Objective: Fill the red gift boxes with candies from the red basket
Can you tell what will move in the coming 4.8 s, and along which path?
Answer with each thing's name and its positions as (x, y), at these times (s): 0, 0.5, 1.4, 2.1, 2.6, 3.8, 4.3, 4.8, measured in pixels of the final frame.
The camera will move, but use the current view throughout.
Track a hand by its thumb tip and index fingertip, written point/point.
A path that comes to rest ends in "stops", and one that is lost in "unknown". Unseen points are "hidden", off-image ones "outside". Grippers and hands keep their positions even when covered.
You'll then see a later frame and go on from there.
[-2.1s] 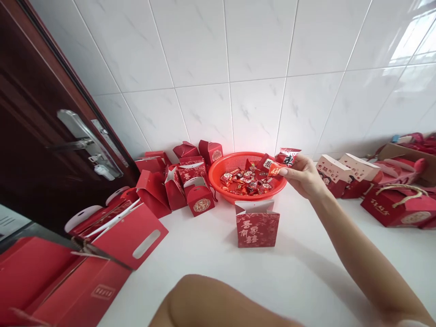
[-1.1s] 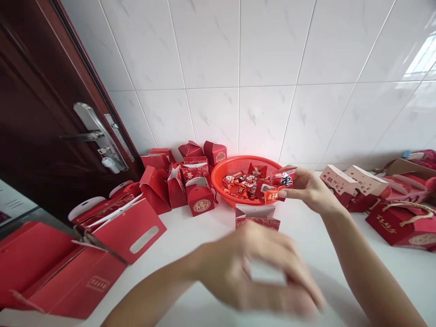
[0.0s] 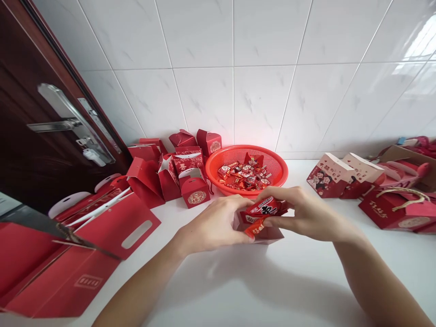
red floral gift box with gold characters: (262, 233) (259, 241) (251, 238) (247, 227) (248, 227) (257, 243) (257, 232) (250, 220)
bunch of red and orange wrapped candies: (262, 214) (265, 229) (257, 224) (267, 216) (254, 218) (253, 241) hidden hidden
left hand: (257, 239)/(269, 212) (243, 237)/(271, 225) (244, 239)/(253, 226) (245, 234)/(256, 214) (244, 233)/(258, 211) (238, 240)/(262, 225) (247, 221)/(254, 202) (239, 201)/(248, 192)
right hand: (263, 222)/(255, 213) (272, 230)/(266, 235) (256, 227)/(254, 224) (260, 223)/(259, 220) (259, 220)/(256, 217) unknown

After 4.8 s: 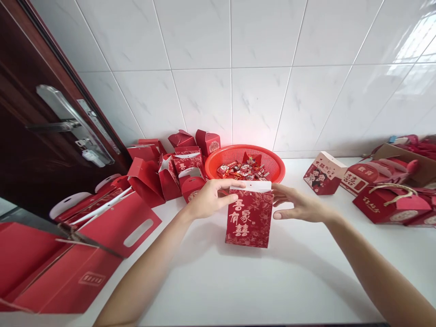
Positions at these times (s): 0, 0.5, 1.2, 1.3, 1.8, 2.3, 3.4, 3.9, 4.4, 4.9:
red floral gift box with gold characters: (249, 216) (259, 220) (259, 242) (259, 243) (261, 245) (257, 252) (308, 174) (316, 175) (325, 175) (331, 177)
red and cream gift box with cartoon couple: (324, 174) (324, 174) (324, 174) (324, 174) (324, 174) (324, 174) (334, 163) (347, 167) (361, 171) (357, 177)
left hand: (239, 198)/(248, 189) (250, 209)/(249, 194) (246, 217)/(245, 204) (246, 218)/(244, 207) (247, 219)/(246, 217) (246, 216)/(243, 200) (243, 219)/(243, 213) (246, 223)/(246, 221) (248, 226)/(247, 223) (234, 211)/(235, 211)
right hand: (273, 215)/(261, 195) (270, 210)/(259, 204) (268, 217)/(262, 201) (267, 217)/(259, 203) (268, 215)/(261, 213) (269, 221)/(265, 226) (319, 165)/(316, 172) unknown

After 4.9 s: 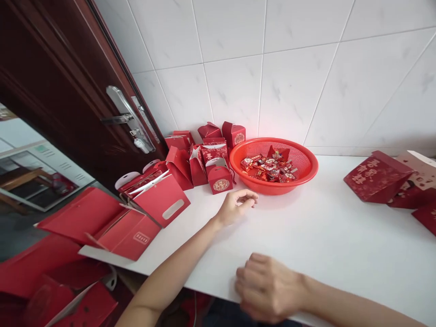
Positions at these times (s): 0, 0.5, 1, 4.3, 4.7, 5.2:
plain red gift box with oval window: (162, 200) (162, 200) (170, 198) (259, 211) stops
bunch of red, white and orange wrapped candies: hidden hidden hidden (277, 152) (277, 143) (287, 145)
left hand: (255, 201)/(257, 201) (160, 172)/(163, 168) (155, 177)/(155, 178) (276, 152)/(275, 148) (275, 146)/(272, 143) (265, 173)/(272, 170)
right hand: (238, 299)/(236, 290) (224, 309)/(233, 309) (221, 309)/(230, 307) (279, 216)/(278, 225) (280, 136)/(282, 141) (285, 139)/(295, 144)

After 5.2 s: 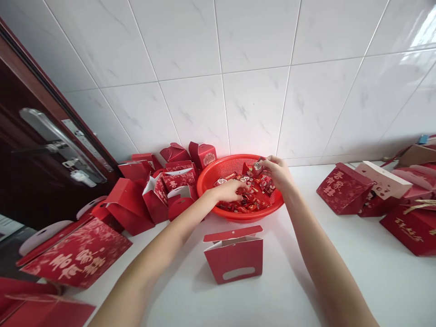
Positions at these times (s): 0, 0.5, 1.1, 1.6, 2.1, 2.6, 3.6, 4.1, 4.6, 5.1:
left hand: (241, 197)/(249, 192) (240, 191)/(248, 183) (242, 192)/(248, 188) (240, 201)/(247, 201) (237, 190)/(243, 190) (240, 192)/(246, 185) (244, 172)/(242, 174) (239, 165)/(237, 168) (247, 178)/(245, 172) (247, 181)/(242, 172)
right hand: (256, 162)/(267, 166) (258, 162)/(268, 165) (256, 164)/(264, 166) (255, 165)/(262, 166) (255, 165)/(261, 167) (255, 164)/(261, 167) (244, 177)/(250, 175) (245, 175)/(249, 173) (244, 176)/(248, 176) (243, 180)/(248, 178)

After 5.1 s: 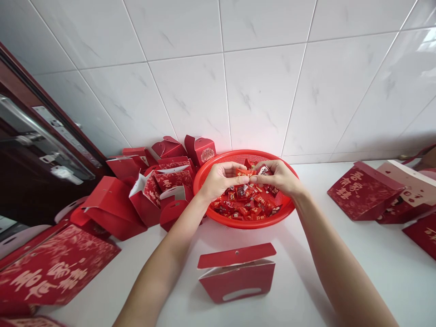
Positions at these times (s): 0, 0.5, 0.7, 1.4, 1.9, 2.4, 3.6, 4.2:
left hand: (253, 184)/(246, 171) (251, 178)/(246, 169) (247, 171)/(246, 170) (245, 164)/(242, 165) (243, 173)/(245, 167) (250, 172)/(247, 174) (247, 169)/(241, 173) (245, 210)/(249, 210)
right hand: (248, 182)/(253, 179) (250, 180)/(261, 182) (250, 179)/(259, 181) (250, 180)/(256, 180) (249, 181)/(255, 182) (252, 167)/(254, 173) (241, 176)/(245, 170) (251, 167)/(256, 162)

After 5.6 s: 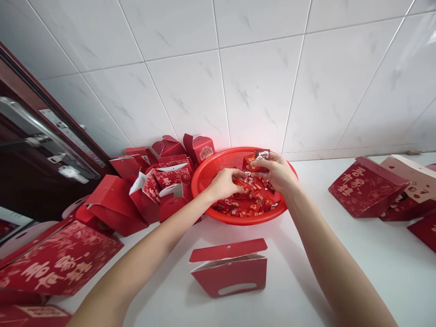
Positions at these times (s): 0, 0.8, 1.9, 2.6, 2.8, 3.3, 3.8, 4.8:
bunch of red, white and orange wrapped candies: (259, 159) (256, 160) (253, 163) (252, 163) (253, 163) (273, 150) (283, 148) (298, 149)
left hand: (243, 190)/(249, 179) (242, 169)/(239, 157) (245, 164)/(241, 162) (242, 161)/(242, 166) (241, 160)/(242, 163) (244, 180)/(248, 177) (231, 187)/(245, 178) (242, 185)/(251, 183)
right hand: (252, 162)/(256, 160) (247, 165)/(253, 160) (240, 173)/(247, 166) (241, 173)/(245, 165) (241, 171)/(246, 164) (260, 152)/(268, 152) (266, 148)/(273, 149) (285, 146)/(294, 148)

